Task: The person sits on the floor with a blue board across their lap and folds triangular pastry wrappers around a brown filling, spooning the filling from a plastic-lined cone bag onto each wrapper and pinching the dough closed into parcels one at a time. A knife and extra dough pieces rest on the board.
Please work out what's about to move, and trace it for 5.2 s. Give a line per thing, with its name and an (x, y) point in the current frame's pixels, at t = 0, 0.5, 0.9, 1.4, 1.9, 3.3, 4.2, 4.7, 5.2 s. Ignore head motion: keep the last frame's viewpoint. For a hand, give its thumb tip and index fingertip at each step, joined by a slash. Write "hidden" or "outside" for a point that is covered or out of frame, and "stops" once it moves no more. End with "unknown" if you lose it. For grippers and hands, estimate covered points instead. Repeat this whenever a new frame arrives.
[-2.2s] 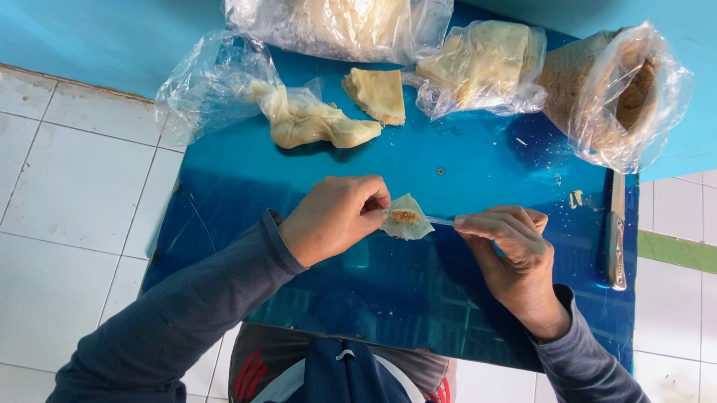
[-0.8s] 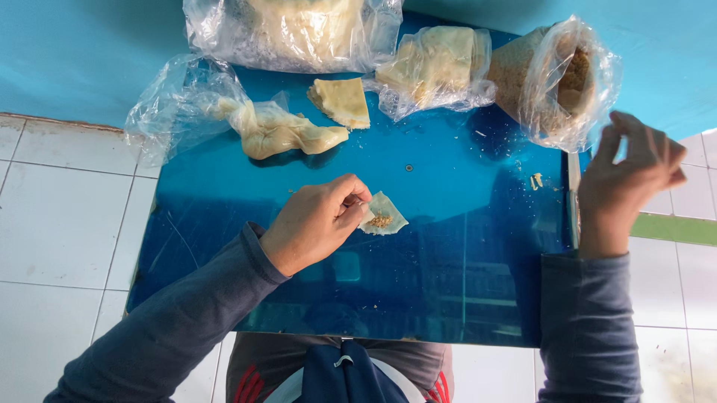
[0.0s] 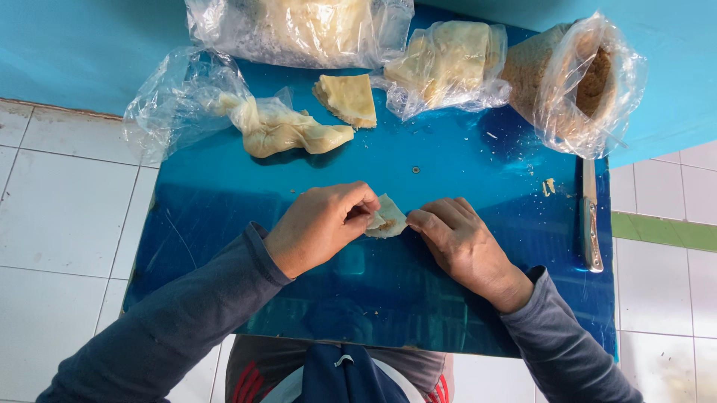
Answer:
pastry wrapper with brown filling: (387, 219) (390, 221) (387, 218) (389, 214) (390, 218) (388, 226) (385, 212) (385, 195) (393, 199)
left hand: (373, 219)/(368, 208) (385, 232)/(380, 218) (380, 237)/(382, 223) (383, 234)/(382, 221) (386, 234)/(382, 224) (383, 229)/(376, 220) (380, 212)/(374, 203) (382, 205)/(374, 195) (390, 204)/(380, 196)
right hand: (416, 232)/(412, 217) (406, 234)/(398, 221) (394, 242)/(390, 225) (393, 242)/(391, 226) (396, 234)/(393, 225) (387, 237)/(392, 225) (397, 230)/(394, 207) (386, 224)/(388, 184) (397, 205)/(398, 192)

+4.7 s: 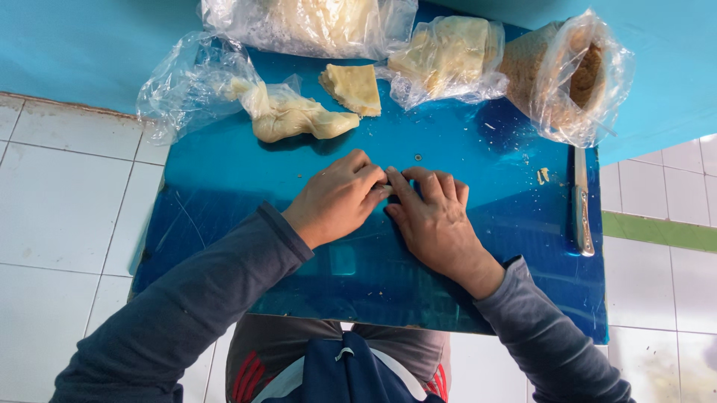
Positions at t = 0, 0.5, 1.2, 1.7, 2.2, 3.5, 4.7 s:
stack of triangular pastry wrappers: (353, 87) (353, 87) (353, 87) (353, 87) (353, 87) (369, 160) (371, 176)
knotted plastic bag of dough: (282, 113) (282, 113) (282, 113) (269, 110) (251, 97) (265, 109) (265, 109)
left hand: (384, 193)/(376, 183) (391, 192)/(382, 184) (409, 171)/(403, 151) (349, 119)/(356, 105) (330, 106)/(334, 88) (362, 129)/(387, 141) (370, 189)/(380, 164)
right hand: (388, 212)/(390, 172) (398, 193)/(400, 181) (359, 314)/(358, 309) (417, 395)/(393, 369) (371, 131)/(364, 108) (391, 183)/(387, 160) (393, 187)/(391, 179)

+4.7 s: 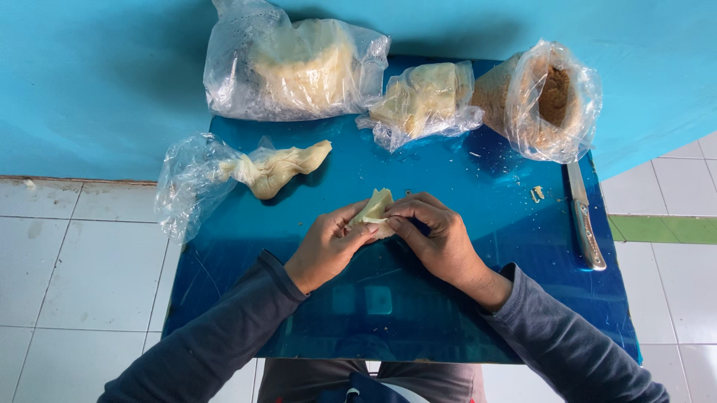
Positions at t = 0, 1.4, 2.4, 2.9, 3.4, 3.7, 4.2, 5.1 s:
stack of triangular pastry wrappers: (373, 215) (376, 219) (356, 194) (343, 182) (336, 179) (360, 190) (365, 200) (361, 203)
single thin pastry wrapper: hidden (406, 200) (449, 153) (392, 167) (381, 171) stops
left hand: (372, 227)/(381, 203) (365, 218)/(375, 206) (344, 190)/(350, 177) (328, 182)/(331, 162) (322, 180)/(327, 161) (341, 194)/(353, 172) (363, 209)/(368, 185) (355, 205)/(358, 188)
right hand: (392, 223)/(390, 216) (424, 189)/(414, 183) (458, 144)/(462, 134) (393, 187)/(388, 174) (374, 195)/(371, 181) (388, 203)/(390, 183) (385, 205)/(387, 197) (411, 181)/(405, 177)

